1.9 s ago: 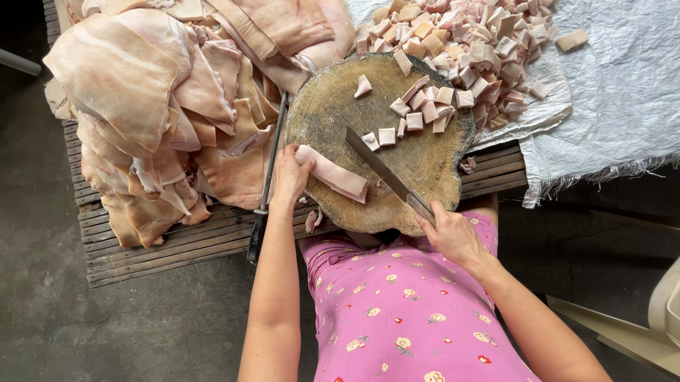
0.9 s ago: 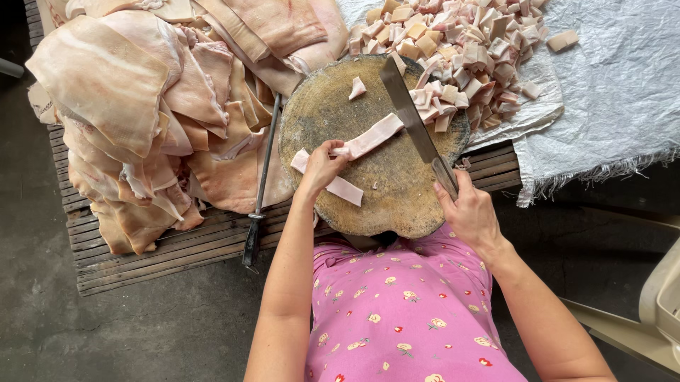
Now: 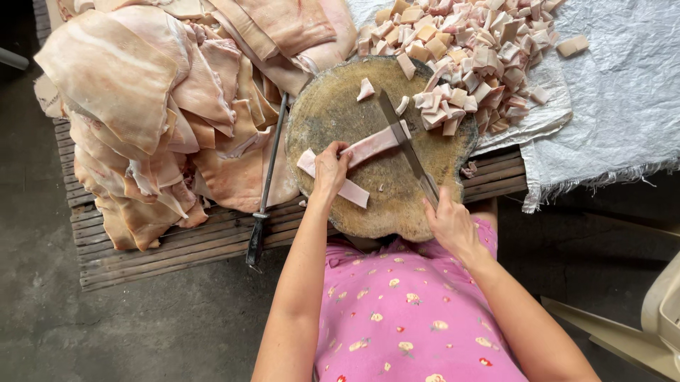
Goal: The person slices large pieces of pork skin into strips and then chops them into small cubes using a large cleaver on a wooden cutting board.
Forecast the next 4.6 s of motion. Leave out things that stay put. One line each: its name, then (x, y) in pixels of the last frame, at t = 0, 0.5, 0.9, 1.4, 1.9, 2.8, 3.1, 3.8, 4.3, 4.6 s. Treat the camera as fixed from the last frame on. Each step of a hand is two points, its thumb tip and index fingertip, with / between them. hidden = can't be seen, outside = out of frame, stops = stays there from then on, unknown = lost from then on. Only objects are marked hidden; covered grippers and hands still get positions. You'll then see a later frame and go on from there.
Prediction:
large cleaver: (405, 143) (396, 142) (415, 112) (410, 101) (401, 130) (390, 164) (406, 166) (417, 125) (406, 129) (391, 150)
pork skin strip: (375, 143) (378, 145) (382, 145) (382, 144) (378, 148) (396, 132) (397, 128) hidden hidden hidden
pork skin strip: (342, 186) (342, 186) (342, 186) (342, 186) (342, 186) (335, 179) (353, 200) (371, 154) (356, 161) (361, 158)
left hand: (348, 152)/(344, 146) (357, 152)/(353, 147) (365, 150)/(361, 146) (369, 147)/(367, 140) (368, 145)/(366, 141) (310, 160)/(291, 144) (333, 160)/(328, 157) (339, 172)/(334, 164) (339, 167)/(335, 157) (344, 168)/(340, 160)
right hand: (424, 198)/(437, 189) (419, 194)/(431, 183) (425, 195)/(437, 185) (432, 197)/(444, 182) (427, 199)/(435, 187) (424, 221)/(434, 213) (438, 216)/(450, 210) (437, 203)/(451, 189) (433, 193)/(445, 183) (412, 197)/(426, 186)

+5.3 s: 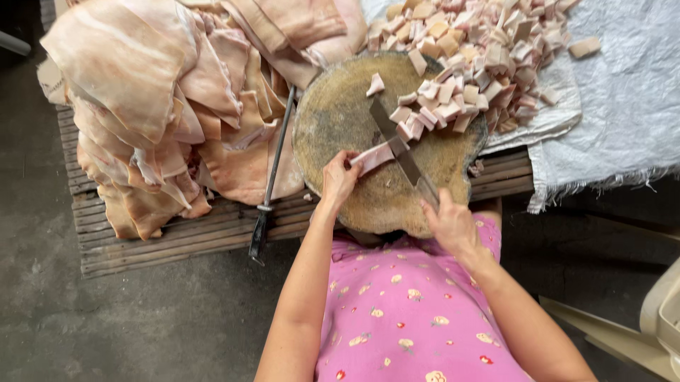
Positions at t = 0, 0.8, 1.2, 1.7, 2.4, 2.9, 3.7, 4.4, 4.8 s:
large cleaver: (399, 150) (408, 145) (394, 130) (420, 125) (507, 101) (555, 42) (471, 131) (470, 131) (473, 126)
pork skin strip: (372, 158) (376, 160) (384, 160) (384, 168) hidden hidden hidden hidden hidden
pile of pork skin cubes: (476, 55) (476, 55) (476, 55) (476, 55) (497, 17) (471, 38) (486, 36) (486, 28) (485, 39)
small triangular pork scrap: (375, 85) (375, 85) (375, 85) (375, 85) (375, 85) (375, 85) (420, 38) hidden hidden
left hand: (359, 163)/(355, 155) (366, 161)/(365, 156) (365, 157)/(362, 150) (380, 165)/(377, 163) (467, 102)/(469, 64) (496, 19)/outside (416, 55)/(419, 50) (443, 57)/(448, 28) (239, 110)/(210, 92)
right hand: (421, 197)/(434, 195) (430, 202)/(442, 197) (417, 202)/(431, 191) (436, 189)/(441, 190) (476, 159)/(481, 163) (519, 105)/(518, 114) (464, 191)/(476, 185) (462, 193)/(474, 186) (467, 188)/(478, 187)

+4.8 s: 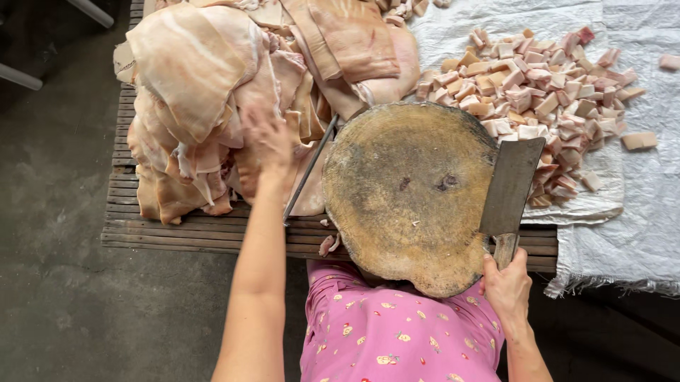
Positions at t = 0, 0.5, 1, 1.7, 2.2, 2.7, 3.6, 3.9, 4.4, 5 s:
large cleaver: (510, 194) (455, 179) (472, 186) (521, 200) (461, 205) (480, 186) (460, 136) (478, 184) (453, 195) (462, 180)
large pork skin sheet: (189, 69) (193, 46) (275, 46) (412, 196) (381, 203) (385, 203) (377, 210) (391, 203) stops
ragged pork skin end strip: hidden hidden hidden hidden (480, 172) (479, 165) (477, 152) (489, 178) stops
left hand: (284, 119)/(262, 96) (200, 74)/(195, 60) outside/(238, 16) (353, 209)/(352, 198) (329, 196)/(323, 190) (338, 198)/(335, 190) (331, 205)/(331, 196) (343, 196)/(342, 188) stops
right hand: (488, 255)/(499, 256) (452, 235)/(471, 232) (468, 241)/(480, 240) (499, 256)/(511, 259) (458, 257)/(476, 246) (476, 244)/(491, 236) (462, 198)/(477, 198) (478, 240)/(491, 234) (453, 246)/(474, 241) (467, 236)/(478, 234)

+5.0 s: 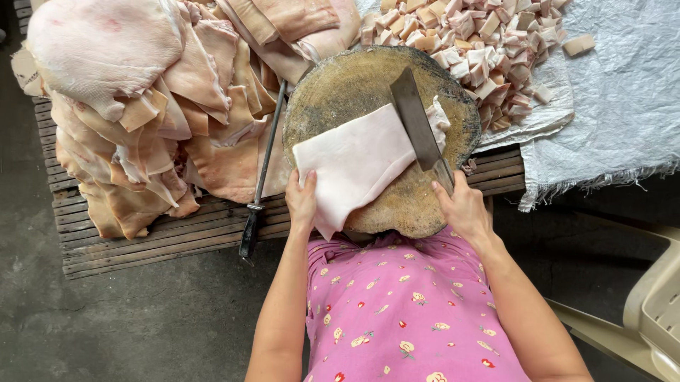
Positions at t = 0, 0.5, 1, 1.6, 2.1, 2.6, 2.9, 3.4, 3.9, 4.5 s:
large cleaver: (418, 127) (491, 99) (418, 109) (505, 67) (408, 112) (409, 124) (413, 143) (466, 65) (389, 112) (389, 148)
large pork skin sheet: (353, 164) (364, 161) (342, 177) (367, 157) (352, 169) (354, 170) (344, 166) (367, 152) (358, 171) (356, 159)
ragged pork skin end strip: (439, 121) (445, 121) (451, 120) (456, 120) (463, 121) stops
left hand: (312, 173)/(309, 166) (323, 165)/(318, 159) (312, 181)/(309, 175) (334, 159)/(328, 152) (328, 172)/(324, 167) (329, 169)/(325, 164) (320, 165)/(316, 159) (341, 153)/(337, 148) (340, 168)/(334, 163) (334, 158)/(330, 156)
right hand: (435, 181)/(445, 177) (438, 192)/(458, 175) (425, 168)/(442, 160) (441, 176)/(462, 164) (416, 170)/(427, 164) (423, 199)/(437, 186) (432, 199)/(443, 195) (416, 167)/(433, 156) (404, 171)/(414, 168) (410, 200)/(425, 192)

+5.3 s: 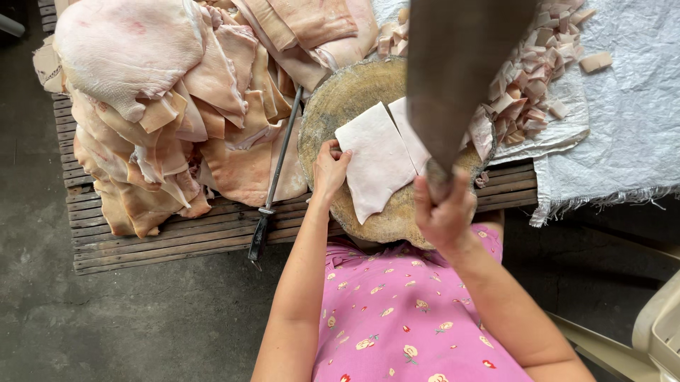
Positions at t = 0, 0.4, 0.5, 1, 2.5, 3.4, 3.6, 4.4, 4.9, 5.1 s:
large cleaver: (457, 74) (381, 116) (388, 107) (427, 106) (389, 118) (391, 148) (378, 91) (342, 97) (403, 123) (373, 192)
large pork skin sheet: (375, 159) (373, 159) (374, 167) (376, 182) (374, 188) (367, 165) (366, 161) (390, 141) (361, 171) (385, 153)
left hand: (349, 152)/(338, 144) (362, 132)/(356, 120) (359, 141)/(359, 130) (344, 158)/(351, 147) (344, 162)/(348, 149) (344, 133)/(335, 117) (324, 126)/(311, 110) (351, 142)/(342, 133) (337, 165)/(333, 154) (336, 168)/(333, 159)
right hand: (415, 177)/(434, 164) (401, 173)/(414, 170) (406, 166)/(415, 165) (422, 203)/(435, 191) (412, 181)/(420, 176) (413, 205)/(425, 196) (408, 196)/(422, 178) (369, 157)/(382, 156) (414, 222)/(428, 208) (397, 230)/(410, 217)

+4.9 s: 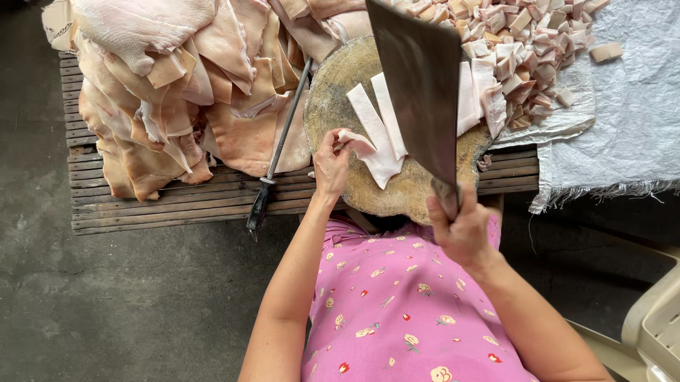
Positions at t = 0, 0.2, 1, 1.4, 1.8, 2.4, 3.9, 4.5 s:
large cleaver: (423, 101) (385, 172) (509, 122) (432, 132) (442, 134) (417, 141) (445, 100) (514, 48)
large pork skin sheet: (379, 143) (405, 126) (415, 120) (387, 128) (389, 128) (376, 130) (364, 129) (364, 129)
ragged pork skin end strip: (494, 108) (494, 108) (499, 114) (434, 119) hidden hidden (432, 102) (450, 115)
left hand: (352, 143)/(348, 132) (351, 145)/(348, 137) (377, 133)/(353, 120) (348, 130)/(323, 117) (360, 121)/(348, 101) (364, 154)/(358, 139) (411, 112)/(405, 107) (440, 117)/(433, 103)
right hand: (426, 199)/(441, 188) (407, 210)/(420, 200) (505, 173)/(520, 177) (440, 192)/(454, 184) (453, 205)/(462, 197) (434, 204)/(445, 187) (454, 164)/(467, 160) (499, 147)/(515, 140)

